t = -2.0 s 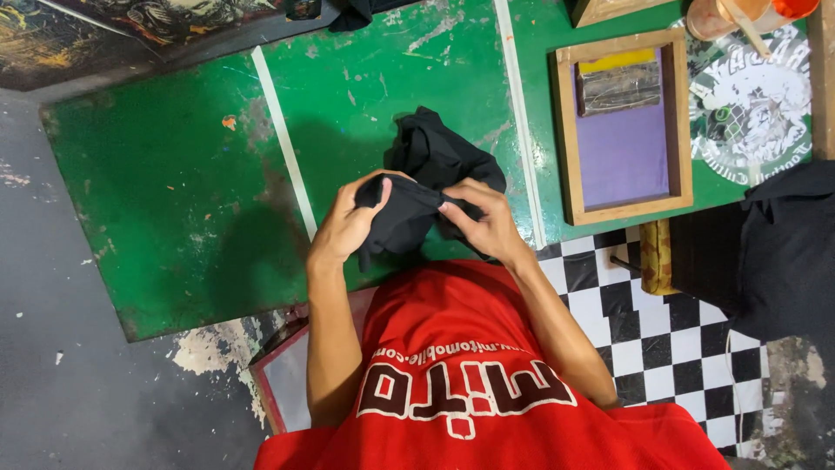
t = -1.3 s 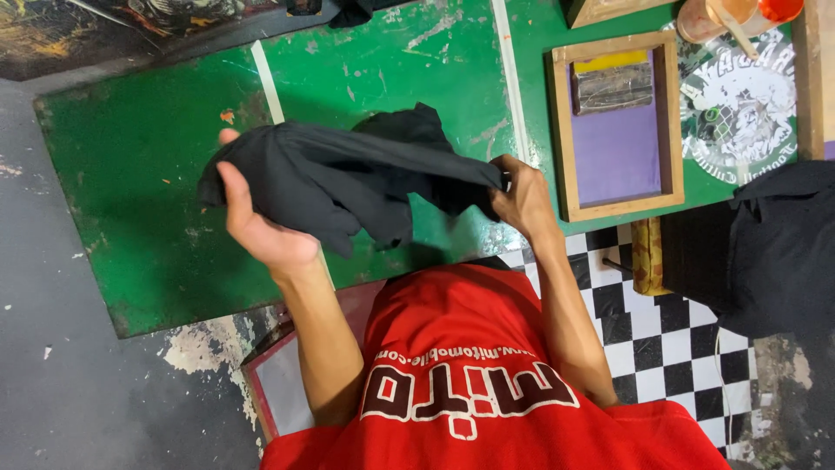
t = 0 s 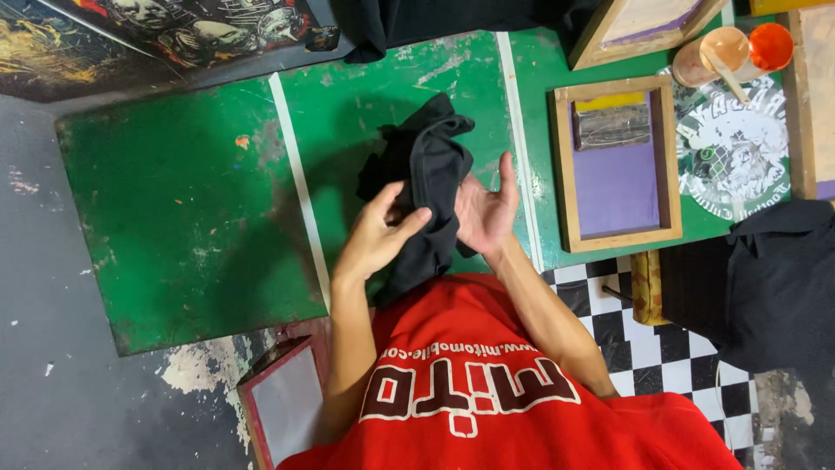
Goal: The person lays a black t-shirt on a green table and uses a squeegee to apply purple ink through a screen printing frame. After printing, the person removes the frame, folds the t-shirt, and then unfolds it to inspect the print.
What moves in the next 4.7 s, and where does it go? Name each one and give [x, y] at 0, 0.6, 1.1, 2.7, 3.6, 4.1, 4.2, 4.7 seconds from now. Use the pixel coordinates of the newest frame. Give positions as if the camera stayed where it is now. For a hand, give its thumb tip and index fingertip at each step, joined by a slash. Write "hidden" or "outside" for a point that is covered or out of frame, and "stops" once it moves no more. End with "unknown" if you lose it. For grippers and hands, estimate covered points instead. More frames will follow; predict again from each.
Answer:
black t-shirt: [421, 189] [417, 188] [431, 200] [426, 210] [459, 153] [450, 156] stops
left hand: [424, 211]/[409, 173] [406, 185]/[405, 205] [423, 190]/[416, 177] [372, 193]/[412, 181] [417, 198]/[400, 205] [357, 206]/[356, 199] [360, 219]/[361, 197] [366, 208]/[368, 198]
right hand: [507, 150]/[445, 158] [428, 237]/[449, 239] [450, 210]/[437, 172] [497, 226]/[472, 199] [421, 184]/[455, 175] [481, 197]/[494, 187] [495, 195]/[510, 186] [498, 227]/[496, 204]

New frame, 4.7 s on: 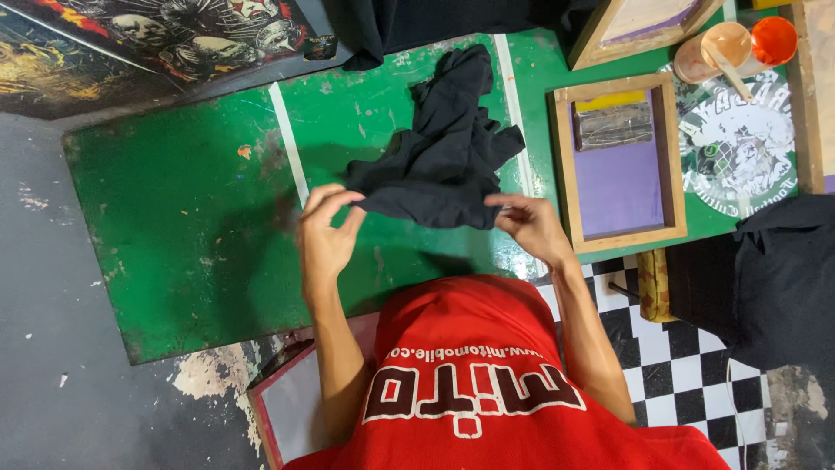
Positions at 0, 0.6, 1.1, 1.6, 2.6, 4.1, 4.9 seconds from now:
black t-shirt: [444, 151] [449, 178] [453, 166] [448, 165] [452, 166] [454, 154] [450, 157]
left hand: [361, 210]/[362, 199] [396, 202]/[387, 199] [414, 204]/[400, 218] [405, 212]/[389, 209] [407, 227]/[407, 200] [434, 219]/[434, 194] [433, 221]/[434, 210]
right hand: [496, 224]/[494, 201] [517, 178]/[477, 197] [426, 219]/[461, 181] [426, 202]/[466, 180] [450, 209]/[458, 203] [449, 224]/[444, 212] [455, 213]/[450, 203]

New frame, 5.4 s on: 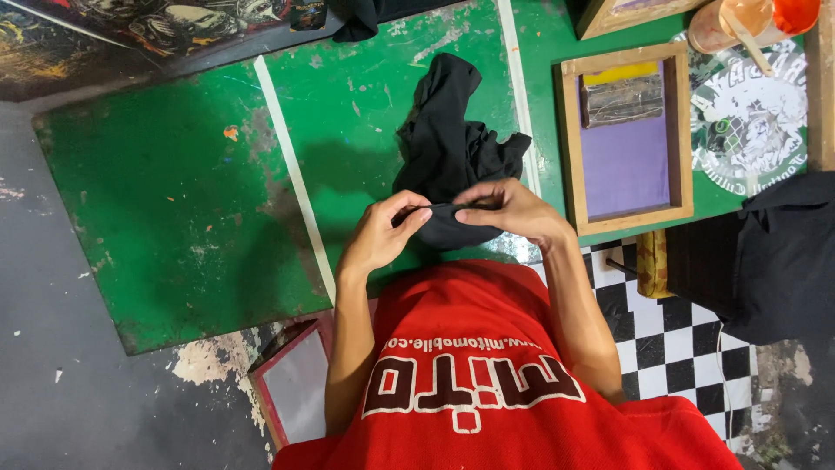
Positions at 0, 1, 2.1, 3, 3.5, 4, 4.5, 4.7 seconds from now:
black t-shirt: [453, 151] [476, 159] [484, 197] [461, 241] [415, 248] [411, 220] [412, 228] [417, 231]
left hand: [426, 214]/[431, 207] [430, 211]/[434, 204] [452, 289]/[451, 272] [404, 306]/[410, 294] [373, 287]/[359, 264] [431, 259]/[418, 233] [443, 256]/[442, 244] [432, 256]/[434, 253]
right hand: [463, 218]/[460, 200] [552, 196]/[555, 192] [518, 244]/[525, 228] [456, 295]/[456, 258] [465, 252]/[468, 236] [451, 264]/[465, 259] [449, 255]/[442, 244] [447, 264]/[448, 254]

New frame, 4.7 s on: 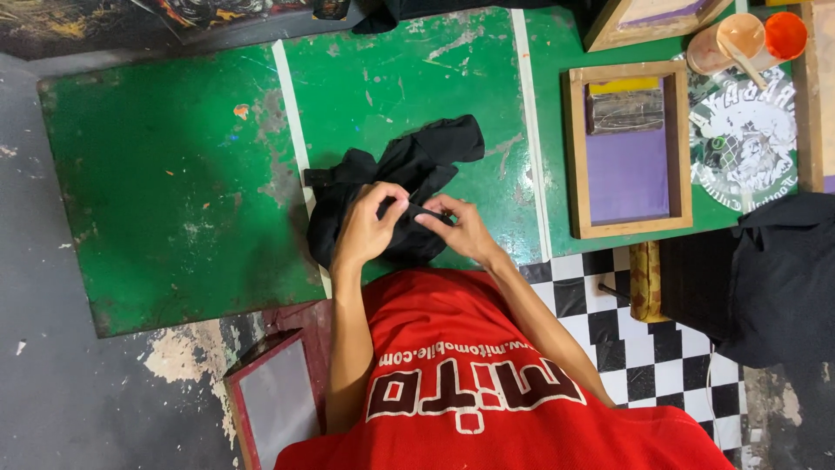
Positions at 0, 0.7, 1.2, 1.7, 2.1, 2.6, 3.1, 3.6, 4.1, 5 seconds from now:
black t-shirt: [391, 180] [403, 194] [402, 198] [404, 197] [397, 190] [396, 185] [404, 193] stops
left hand: [405, 203]/[407, 200] [410, 206]/[412, 191] [376, 203]/[375, 211] [391, 204]/[393, 212] [431, 228]/[433, 221] [427, 225]/[428, 206] [396, 206]/[399, 204] [345, 201]/[360, 205] [424, 229]/[422, 232] [380, 208]/[383, 212]
right hand: [420, 220]/[422, 209] [446, 222]/[446, 224] [443, 231]/[442, 232] [450, 231]/[452, 236] [442, 232]/[445, 238] [438, 232]/[441, 240] [449, 229]/[453, 239] [457, 229]/[460, 237] [449, 234]/[452, 240] [450, 232]/[452, 237]

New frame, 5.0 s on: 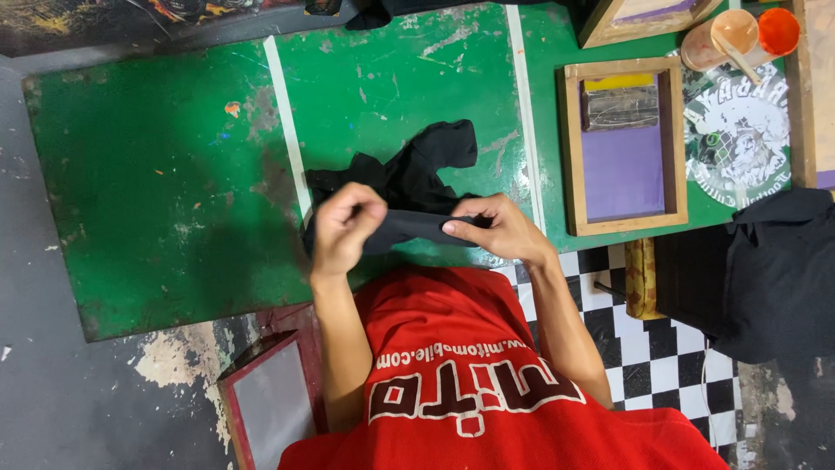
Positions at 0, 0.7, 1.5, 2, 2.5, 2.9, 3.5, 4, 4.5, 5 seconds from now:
black t-shirt: [401, 189] [402, 190] [401, 186] [396, 184] [395, 188] [396, 190] [397, 199] [396, 210] [394, 219] [370, 218]
left hand: [379, 208]/[382, 212] [354, 206]/[358, 208] [352, 203]/[358, 209] [419, 232]/[410, 229] [422, 237]/[413, 246] [436, 243]/[429, 235] [426, 248]/[425, 230] [419, 266]/[409, 260] [416, 274]/[397, 285] [297, 218]/[273, 216]
right hand: [450, 231]/[452, 236] [453, 228]/[456, 235] [453, 236]/[454, 240] [450, 240]/[452, 246] [450, 243]/[452, 249] [442, 244]/[444, 250] [447, 252]/[449, 256] [456, 258]/[464, 262] [453, 260]/[456, 260] [456, 230]/[469, 173]

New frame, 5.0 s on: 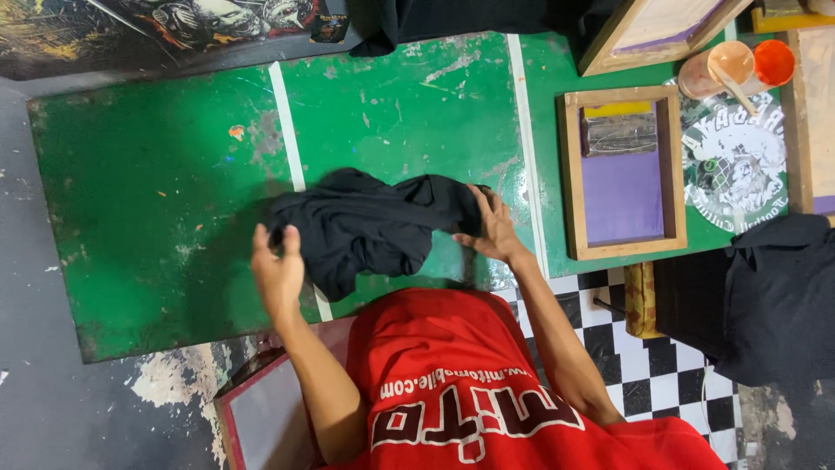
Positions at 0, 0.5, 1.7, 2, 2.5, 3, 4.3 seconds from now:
black t-shirt: [369, 228] [371, 228] [445, 261] [440, 253] [399, 166] [413, 165] [411, 312]
left hand: [296, 228]/[272, 225] [394, 271]/[358, 216] [359, 232]/[361, 239] [355, 271]/[340, 248] [330, 222]/[323, 232] [379, 248]/[328, 225] [376, 338]/[379, 328]
right hand: [454, 241]/[467, 185] [422, 238]/[428, 234] [536, 219]/[530, 221] [532, 277]/[544, 291] [527, 187]/[497, 186] [443, 215]/[442, 191] [472, 346]/[484, 309]

